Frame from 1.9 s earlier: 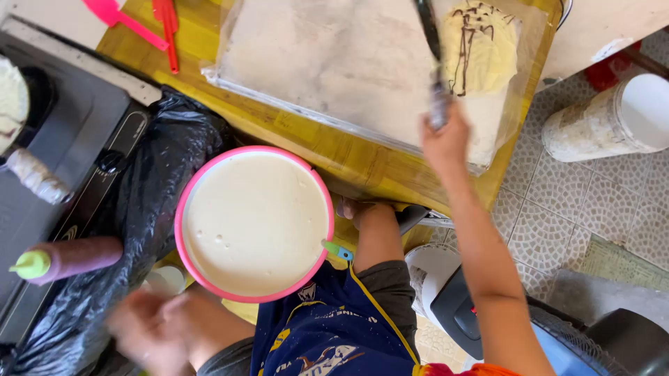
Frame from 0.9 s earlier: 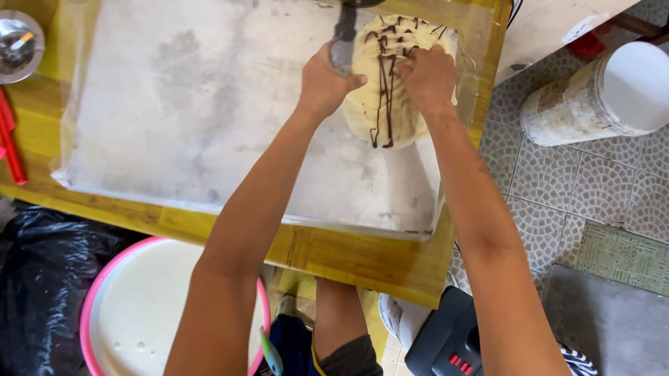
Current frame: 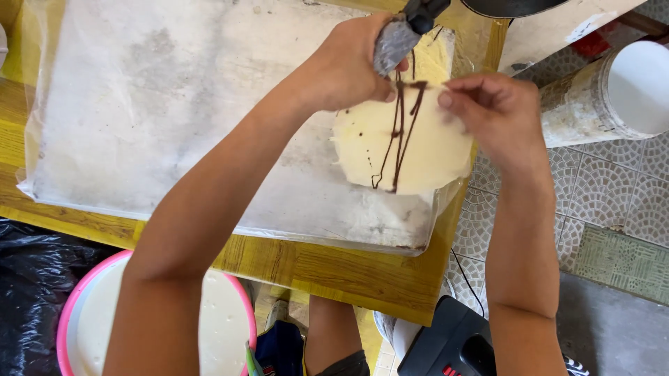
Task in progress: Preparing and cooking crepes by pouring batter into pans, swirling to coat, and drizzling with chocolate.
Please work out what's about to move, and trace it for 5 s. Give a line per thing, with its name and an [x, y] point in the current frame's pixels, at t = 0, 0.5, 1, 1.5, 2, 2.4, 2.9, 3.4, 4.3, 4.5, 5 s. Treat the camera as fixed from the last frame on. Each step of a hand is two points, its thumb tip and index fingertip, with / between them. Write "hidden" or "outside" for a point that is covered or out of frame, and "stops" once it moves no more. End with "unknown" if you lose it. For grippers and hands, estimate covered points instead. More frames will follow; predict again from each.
black frying pan with wrapped handle: [507, 6] outside outside outside outside outside outside outside outside outside outside
ladle with green and blue handle: [252, 360] [252, 360] [252, 360] [252, 360] [252, 360] [252, 360] [252, 360] [232, 366] outside outside outside
crepe with chocolate stripes: [402, 138] [403, 98] [393, 98] stops
left hand: [391, 99]/[403, 52] [382, 97]/[363, 52] outside outside outside outside outside outside outside outside outside
right hand: [442, 97]/[445, 88] [394, 152]/[422, 120] outside outside outside outside outside outside [251, 355]/[262, 338] outside/[234, 374] outside

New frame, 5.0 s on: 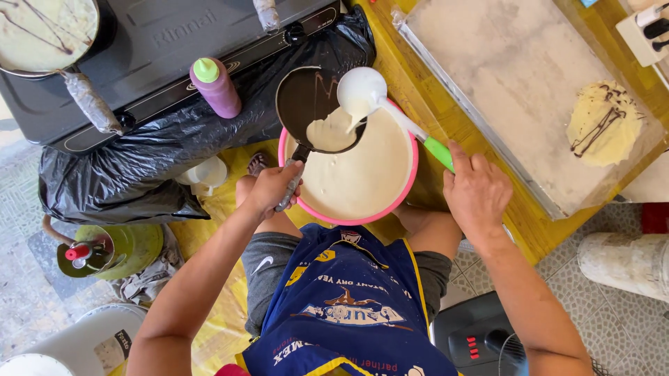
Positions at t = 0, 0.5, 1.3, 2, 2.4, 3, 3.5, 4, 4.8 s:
black frying pan with wrapped handle: [321, 110] [346, 94] [392, 137] [358, 128] [356, 133] [350, 124] [325, 121] outside hidden
black frying pan with wrapped handle: [267, 13] [267, 13] [267, 13] [267, 13] [267, 13] [267, 13] outside outside [653, 121]
ladle with green and blue handle: [406, 123] [407, 140] [444, 137] [419, 181] [407, 194] [402, 201] [414, 204] stops
left hand: [301, 164]/[300, 183] [334, 179]/[338, 189] [350, 204]/[349, 217] [306, 188]/[285, 186] [310, 186]/[288, 187] [307, 190]/[291, 184] [314, 193]/[303, 209] [281, 8]/[286, 31] [278, 83]/[314, 122]
right hand: [457, 170]/[453, 146] [463, 190]/[458, 164] [477, 196]/[487, 171] [447, 208]/[448, 196] [431, 216]/[428, 199] [405, 219]/[408, 191] outside outside [586, 201]/[623, 191]

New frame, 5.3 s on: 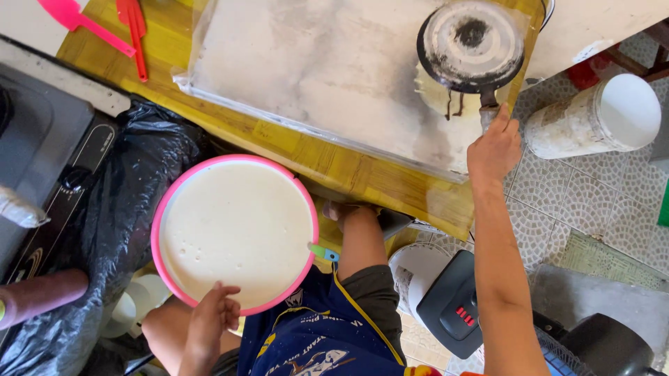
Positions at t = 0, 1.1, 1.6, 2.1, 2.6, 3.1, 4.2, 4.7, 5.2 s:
black frying pan with wrapped handle: [470, 46] outside [212, 293] [154, 289] outside [136, 314] [170, 281] [136, 287] [157, 271]
purple squeeze bottle with green cap: [42, 296] [73, 272] [300, 293] [252, 256] [33, 269] [42, 270] stops
ladle with green and blue handle: [323, 252] [323, 252] [323, 252] [323, 252] [323, 252] [318, 244] [250, 270] [218, 257] [236, 283]
left hand: [219, 283]/[240, 292] outside [267, 340]/[263, 351] [230, 350]/[232, 357] outside [204, 370]/outside [200, 308]/[210, 321] [181, 321]/[206, 326] [220, 294]/[241, 301]
right hand: [490, 135]/[507, 106] [48, 297]/[60, 230] [292, 325]/[285, 274] [228, 284]/[246, 209] [45, 291]/[33, 246] [334, 246]/[338, 229] [314, 277]/[306, 254] [300, 265]/[285, 250] [309, 296]/[293, 279]

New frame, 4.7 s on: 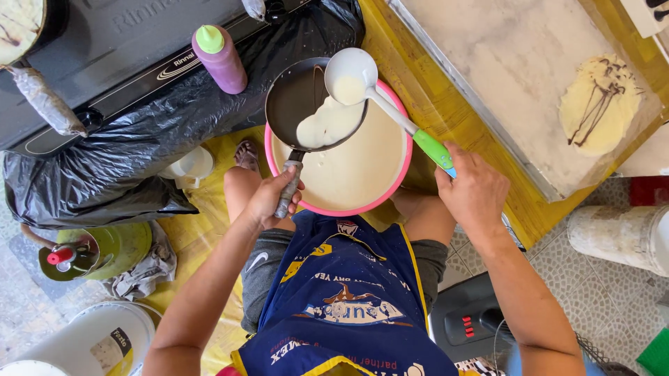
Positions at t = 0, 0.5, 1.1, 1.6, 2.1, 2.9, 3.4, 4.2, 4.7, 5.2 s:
black frying pan with wrapped handle: [316, 104] [353, 98] [370, 127] [338, 134] [340, 124] [343, 122] [353, 120] outside hidden hidden
black frying pan with wrapped handle: [17, 27] [17, 27] [17, 27] [17, 27] [17, 27] [17, 27] outside outside [637, 138] [627, 105]
ladle with green and blue handle: [397, 117] [390, 149] [421, 129] [427, 140] [399, 183] [391, 193] [398, 194] [409, 194] stops
left hand: [294, 168]/[303, 187] [338, 164]/[343, 183] [340, 194]/[337, 209] [317, 198]/[298, 210] [291, 182]/[276, 186] [292, 180]/[284, 186] [320, 207]/[310, 221] [34, 76]/[62, 88] unknown
right hand: [444, 166]/[448, 144] [434, 196]/[438, 172] [448, 181]/[461, 167] [458, 182]/[469, 169] [426, 205]/[424, 189] [383, 201]/[397, 182] [16, 77]/[28, 104] [438, 135]/[404, 103] [556, 198]/[575, 198] [582, 181]/[627, 164]

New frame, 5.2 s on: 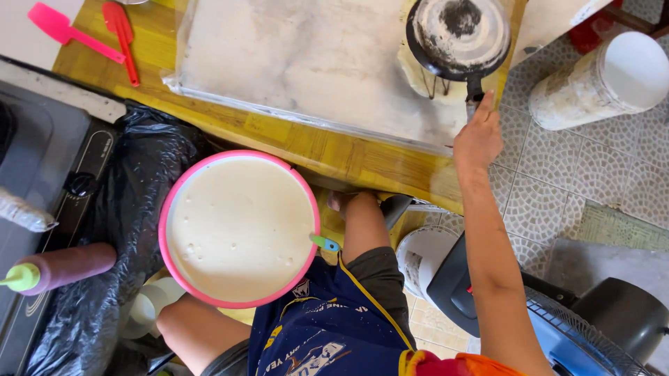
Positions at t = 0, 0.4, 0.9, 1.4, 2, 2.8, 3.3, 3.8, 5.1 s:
black frying pan with wrapped handle: [458, 31] [109, 169] outside [167, 290] [223, 262] outside [173, 294] [188, 245] [192, 223]
purple squeeze bottle with green cap: [63, 267] [63, 267] [63, 262] [229, 293] [310, 285] [49, 298] stops
ladle with green and blue handle: [324, 242] [324, 242] [324, 242] [324, 242] hidden hidden [308, 227] [301, 213] [241, 259]
right hand: [468, 126]/[491, 91] [247, 242]/[237, 268] [64, 297]/[68, 232] [217, 322]/[204, 266] [288, 305]/[291, 253] [95, 313]/[68, 257] [318, 225]/[324, 227] [342, 215]/[344, 197] [313, 276]/[284, 268]

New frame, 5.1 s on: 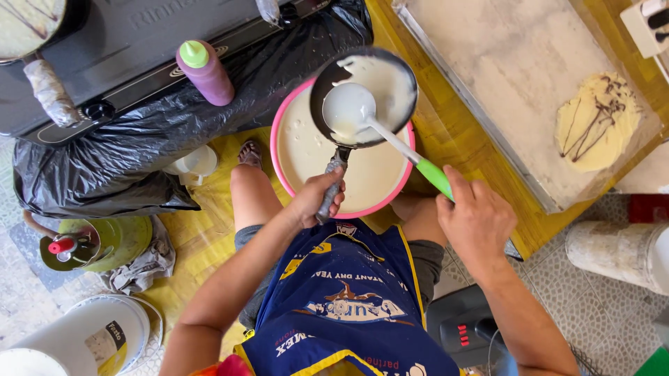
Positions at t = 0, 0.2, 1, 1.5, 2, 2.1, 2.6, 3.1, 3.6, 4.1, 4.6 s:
black frying pan with wrapped handle: [268, 9] [268, 9] [268, 9] [268, 9] [268, 9] [268, 9] [268, 9] outside [516, 64] [611, 134] [618, 112]
black frying pan with wrapped handle: [363, 97] [374, 135] [373, 133] [363, 137] [351, 129] [351, 129] [335, 113] outside outside outside outside
ladle with green and blue handle: [399, 145] [421, 135] [439, 142] [403, 184] [399, 194] [397, 193] [408, 194] stops
left hand: [340, 168]/[343, 188] [343, 180]/[337, 200] [328, 199]/[318, 214] [291, 192]/[275, 189] [295, 179]/[281, 187] [294, 179]/[280, 186] [294, 175]/[281, 182] [291, 76]/[295, 96] outside [275, 89]/[303, 127] [350, 158]/[349, 159]
right hand: [453, 193]/[448, 169] [455, 186]/[464, 164] [469, 194]/[479, 177] [428, 208]/[424, 193] [412, 204]/[405, 192] [407, 202]/[399, 190] outside/[314, 0] outside [534, 161]/[504, 139] [565, 206]/[606, 193] [574, 191]/[612, 173]

